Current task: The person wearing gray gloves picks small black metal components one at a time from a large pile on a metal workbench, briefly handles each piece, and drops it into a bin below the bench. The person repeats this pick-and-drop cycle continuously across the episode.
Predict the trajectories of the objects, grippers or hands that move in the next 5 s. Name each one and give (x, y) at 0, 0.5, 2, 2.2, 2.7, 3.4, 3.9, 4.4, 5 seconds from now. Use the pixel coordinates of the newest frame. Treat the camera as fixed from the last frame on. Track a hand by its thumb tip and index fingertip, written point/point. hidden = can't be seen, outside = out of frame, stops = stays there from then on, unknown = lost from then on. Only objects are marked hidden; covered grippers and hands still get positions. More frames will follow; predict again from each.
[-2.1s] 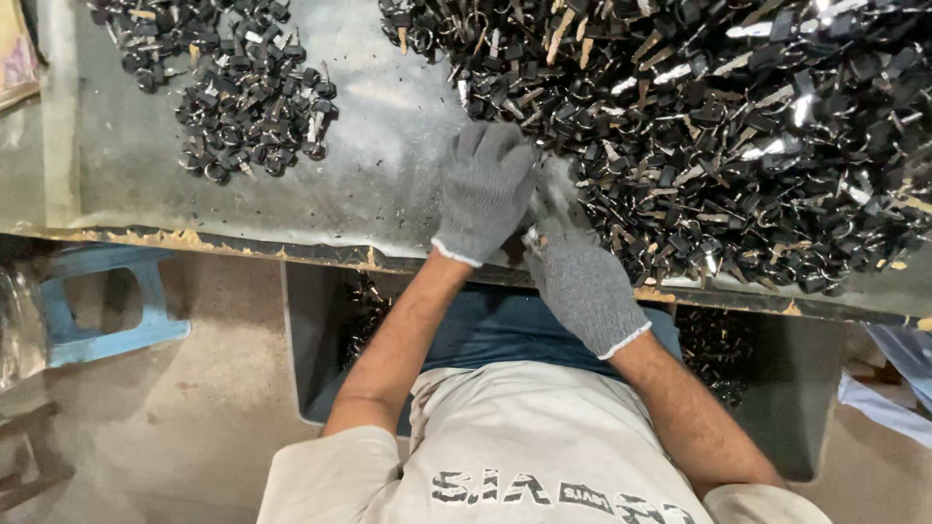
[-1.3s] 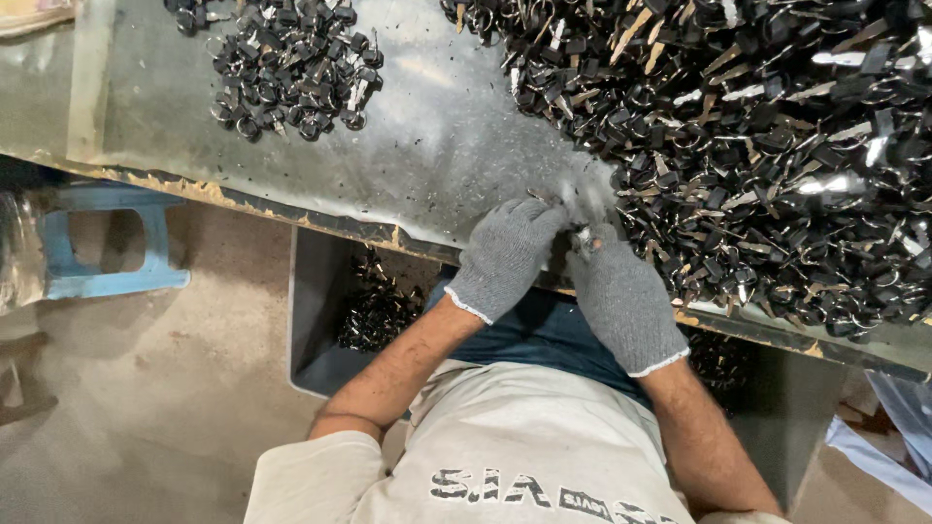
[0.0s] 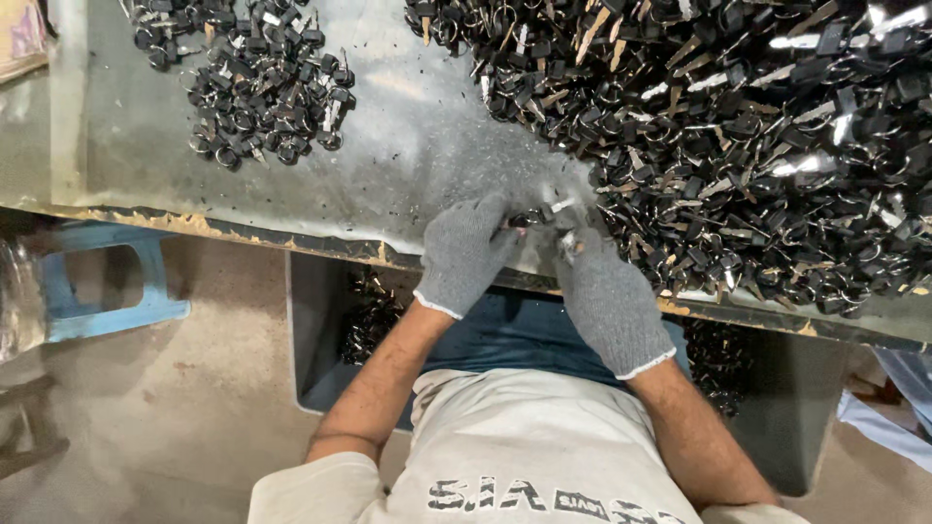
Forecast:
black-headed keys on a ring: (536, 217) (540, 215) (345, 132) (345, 132) (345, 132) (345, 132) (345, 132) (345, 132) hidden
black-headed keys on a ring: hidden hidden (542, 225) (524, 212) (552, 205) (534, 226) (546, 198) (545, 200) (358, 116)
small metal hand tool: (568, 240) (538, 228) (529, 275) (561, 239) (549, 249) (532, 263) (548, 227) (541, 222) (549, 228)
left hand: (518, 233)/(507, 212) (516, 236)/(517, 215) (542, 238)/(546, 208) (521, 239)/(531, 212) (518, 236)/(525, 211) (519, 216)/(545, 179) (515, 229)/(521, 204) (517, 230)/(530, 204) (537, 131)/(520, 95)
right hand: (556, 261)/(575, 231) (552, 249)/(560, 238) (532, 295)/(543, 275) (554, 267)/(574, 235) (556, 245)/(564, 239) (533, 282)/(543, 256) (547, 250)/(568, 215) (554, 241)/(568, 215) (546, 255)/(560, 218)

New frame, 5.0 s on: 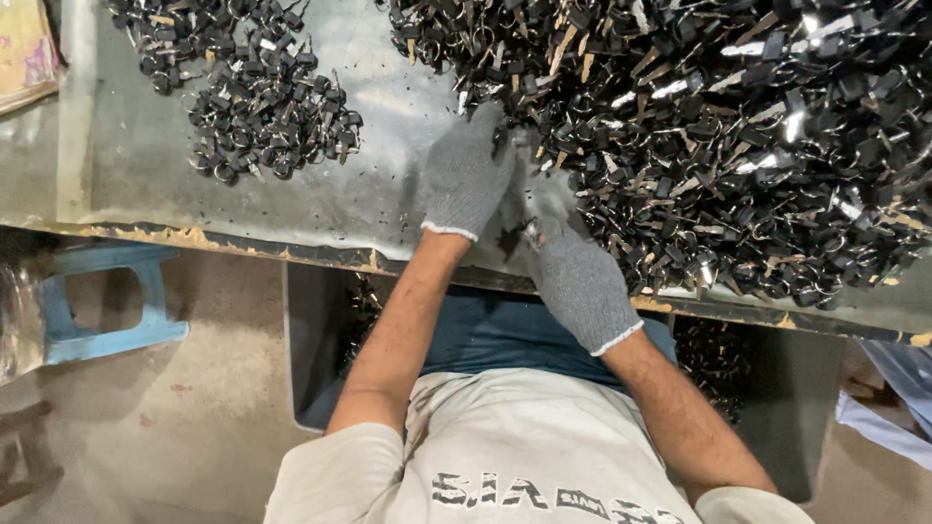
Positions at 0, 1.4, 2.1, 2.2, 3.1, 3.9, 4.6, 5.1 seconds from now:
black-headed keys on a ring: (504, 134) (516, 215) (518, 226) (500, 217) (355, 145) stops
black-headed keys on a ring: hidden (506, 150) (506, 150) (506, 150) (506, 150) (521, 207) (523, 203) (525, 214)
small metal hand tool: (532, 231) (529, 244) (508, 272) (506, 265) (525, 232) (543, 234) hidden hidden
left hand: (516, 139)/(499, 105) (503, 239)/(509, 215) (516, 212)/(544, 178) (528, 204)/(556, 176) (487, 179)/(458, 148) (515, 221)/(513, 188) (507, 234)/(511, 212) (505, 238)/(511, 210)
right hand: (530, 257)/(542, 221) (539, 262)/(547, 220) (507, 288)/(523, 257) (504, 277)/(528, 255) (525, 250)/(543, 219) (537, 258)/(558, 215) (541, 244)/(552, 213) (537, 246)/(552, 232)

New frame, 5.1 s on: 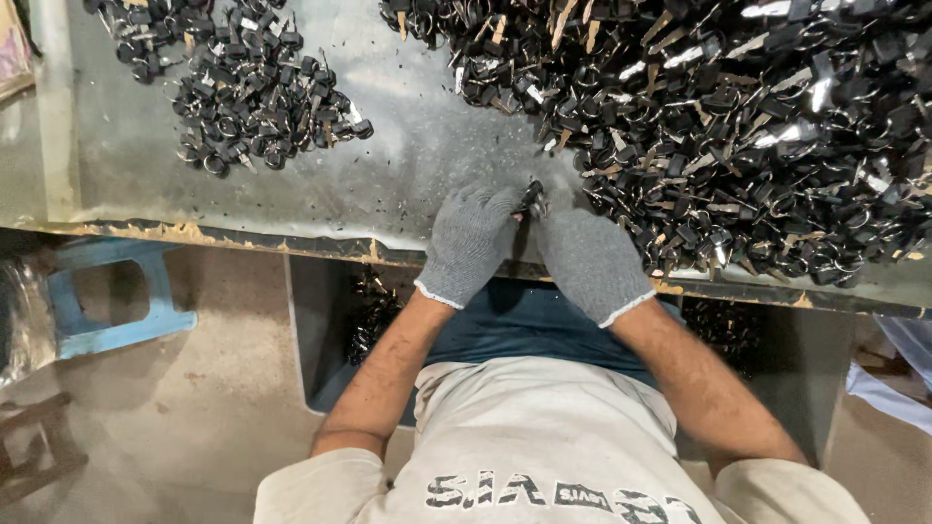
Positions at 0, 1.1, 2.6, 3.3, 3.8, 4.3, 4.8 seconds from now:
black-headed keys on a ring: (532, 198) (525, 219) (522, 196) (522, 205) (343, 75) stops
black-headed keys on a ring: hidden hidden hidden hidden (528, 122) (530, 209) (528, 195)
small metal hand tool: hidden (538, 234) (535, 208) (541, 218) (537, 217) (553, 211) (531, 219)
left hand: (511, 223)/(517, 194) (508, 225)/(503, 205) (508, 225)/(513, 205) (511, 236)/(506, 229) (517, 140)/(509, 129) (520, 226)/(522, 203) (509, 221)/(513, 207)

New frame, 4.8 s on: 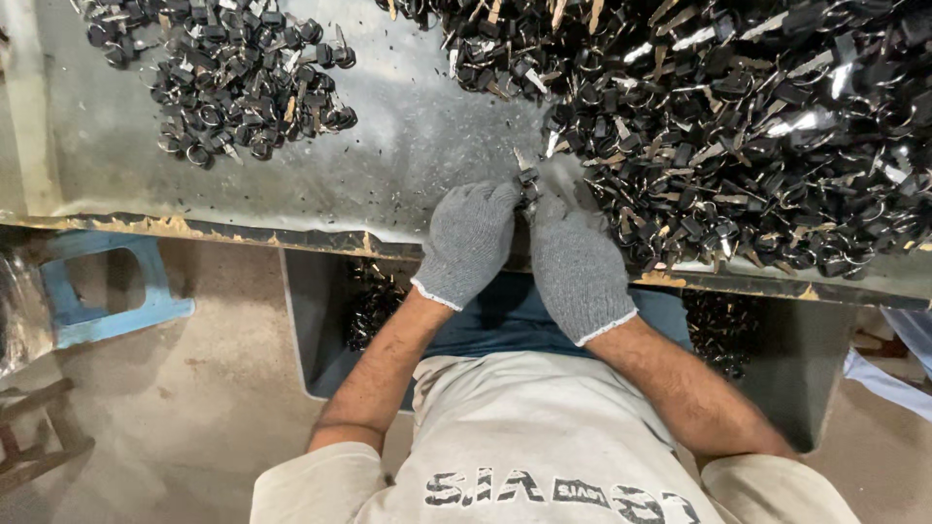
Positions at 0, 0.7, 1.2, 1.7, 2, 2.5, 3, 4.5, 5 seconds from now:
black-headed keys on a ring: (529, 183) (528, 191) (530, 191) (522, 210) (531, 201) (527, 190) (524, 192) (353, 110) (353, 110)
small metal hand tool: (532, 208) (538, 204) (534, 217) (533, 226) (515, 242) (530, 213) (533, 206) (536, 219) (535, 214)
left hand: (509, 211)/(512, 196) (507, 218)/(509, 184) (505, 228)/(505, 206) (513, 235)/(499, 232) (519, 199)/(519, 155) (507, 221)/(509, 201) stops
right hand: (546, 233)/(555, 202) (540, 224)/(553, 187) (539, 230)/(550, 194) (527, 245)/(540, 227) (524, 260)/(539, 249) (539, 230)/(546, 186) (541, 230)/(552, 191) (533, 235)/(547, 182) (542, 223)/(554, 184)

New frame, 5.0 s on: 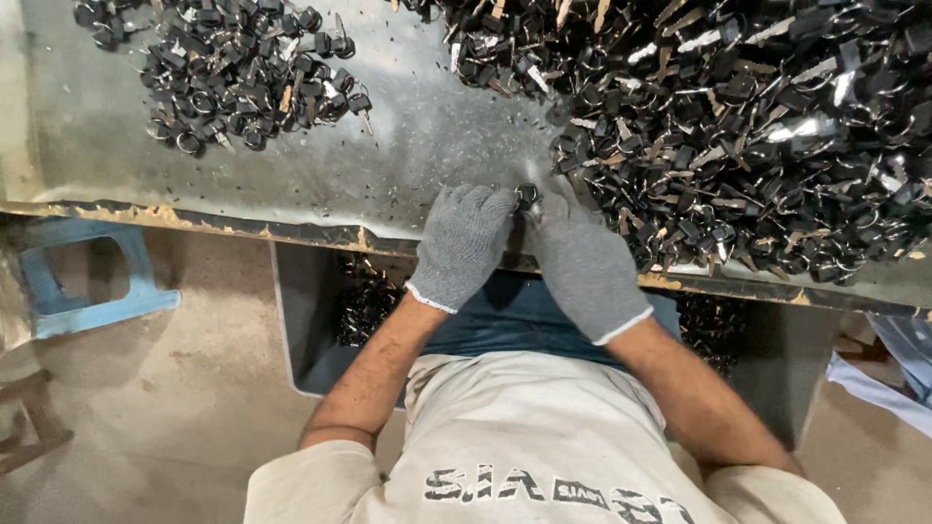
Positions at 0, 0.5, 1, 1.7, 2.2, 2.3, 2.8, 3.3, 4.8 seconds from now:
left hand: (507, 219)/(509, 199) (510, 224)/(499, 211) (507, 222)/(492, 220) (508, 218)/(508, 195) (503, 220)/(504, 200) (504, 221)/(504, 201) (507, 215)/(505, 198) (508, 216)/(506, 200) (510, 222)/(499, 215)
right hand: (541, 222)/(554, 183) (546, 239)/(546, 174) (533, 247)/(536, 202) (533, 223)/(549, 188) (533, 231)/(547, 181) (535, 228)/(551, 184) (542, 225)/(556, 183) (537, 220)/(552, 190) (547, 225)/(554, 188)

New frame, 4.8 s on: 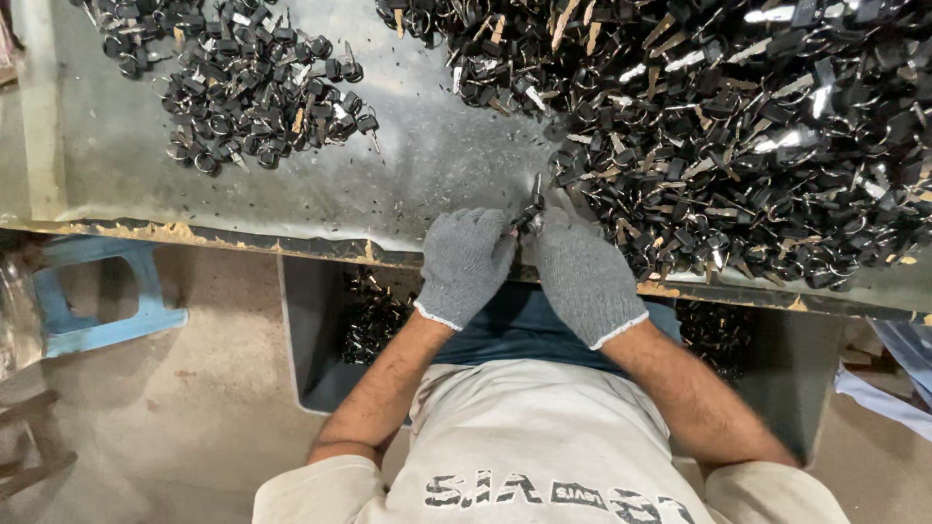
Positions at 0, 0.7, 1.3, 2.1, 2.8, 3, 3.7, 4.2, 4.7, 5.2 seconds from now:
black-headed keys on a ring: (529, 214) (287, 168) stops
black-headed keys on a ring: hidden (547, 200) (514, 200) (527, 192) (531, 197) (528, 198) (523, 199) (532, 212) (355, 138) (355, 138)
small metal hand tool: (536, 224) (561, 223) (528, 218) (554, 227) (548, 221) (534, 213) (535, 223) (536, 230) (538, 218) (538, 217)
left hand: (511, 236)/(501, 229) (515, 213)/(530, 183) (503, 229)/(508, 209) (519, 215)/(513, 186) (510, 227)/(509, 209) (512, 224)/(513, 207) (507, 234)/(507, 208) (515, 240)/(512, 227) (450, 129)/(428, 100) (496, 199)/(485, 156)
right hand: (548, 238)/(553, 203) (557, 244)/(576, 221) (537, 234)/(551, 207) (548, 252)/(570, 222) (544, 239)/(559, 187) (542, 233)/(553, 209) (542, 230)/(553, 208) (537, 245)/(545, 229) (541, 240)/(551, 215) (535, 243)/(556, 210)

